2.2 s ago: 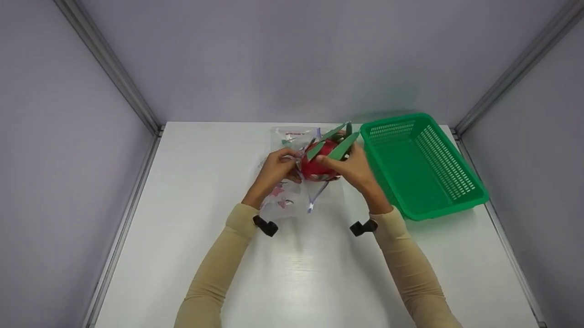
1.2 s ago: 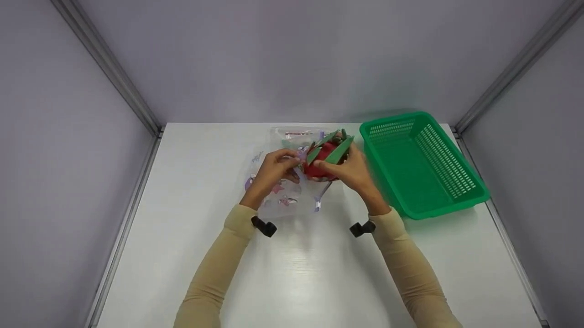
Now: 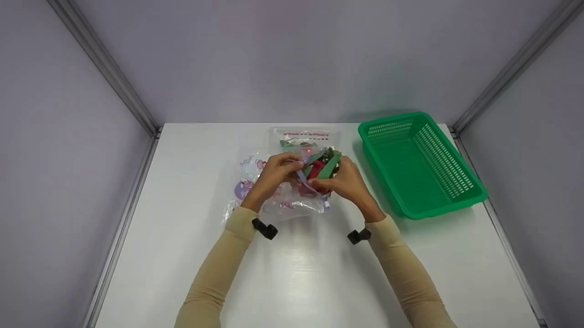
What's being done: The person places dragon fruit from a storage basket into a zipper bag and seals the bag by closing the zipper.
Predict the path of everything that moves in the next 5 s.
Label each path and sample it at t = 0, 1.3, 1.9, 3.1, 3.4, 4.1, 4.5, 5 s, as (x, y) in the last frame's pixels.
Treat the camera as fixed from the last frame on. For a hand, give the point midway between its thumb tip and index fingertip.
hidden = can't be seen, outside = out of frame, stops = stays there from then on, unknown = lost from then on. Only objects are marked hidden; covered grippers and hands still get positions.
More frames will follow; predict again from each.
red dragon fruit with green leaves: (316, 175) (311, 189) (311, 190) (317, 194) (316, 195) (315, 196) stops
cartoon-printed clear bag with purple zipper: (280, 191) (283, 203) (282, 203) (284, 203) (284, 203) (285, 204) (286, 201) (290, 202)
left hand: (305, 162) (309, 172) (309, 173) (312, 177) (313, 177) (315, 178) (306, 169) (308, 161)
right hand: (317, 170) (314, 184) (314, 186) (321, 193) stops

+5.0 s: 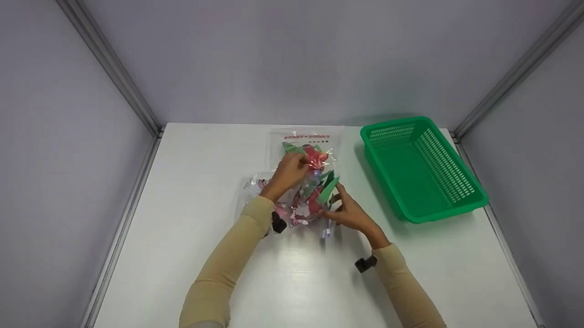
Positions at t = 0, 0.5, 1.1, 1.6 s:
left hand: (309, 163) (316, 163) (319, 171) (318, 171)

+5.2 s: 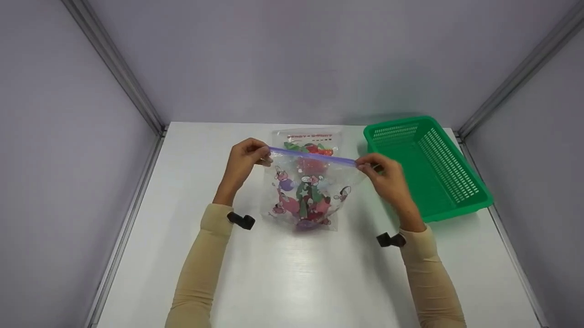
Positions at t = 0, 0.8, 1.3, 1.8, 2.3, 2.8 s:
red dragon fruit with green leaves: (310, 205) (311, 200) (309, 201) (301, 200) (296, 201) (296, 202)
left hand: (270, 147) (264, 150) (265, 154) (260, 157) (255, 152) (288, 143)
right hand: (358, 163) (366, 157) (363, 158) (355, 163) (350, 165) (346, 164)

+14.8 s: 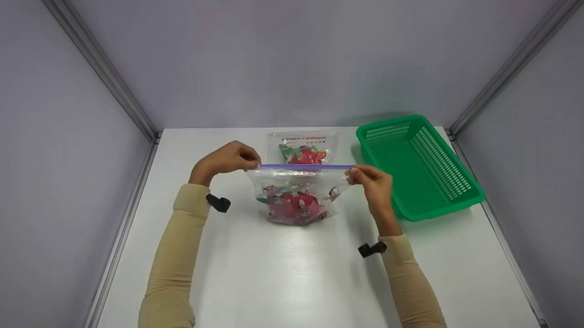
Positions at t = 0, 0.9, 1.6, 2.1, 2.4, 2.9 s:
left hand: (260, 165) (257, 163) (247, 162) (264, 191) (271, 197) (271, 195)

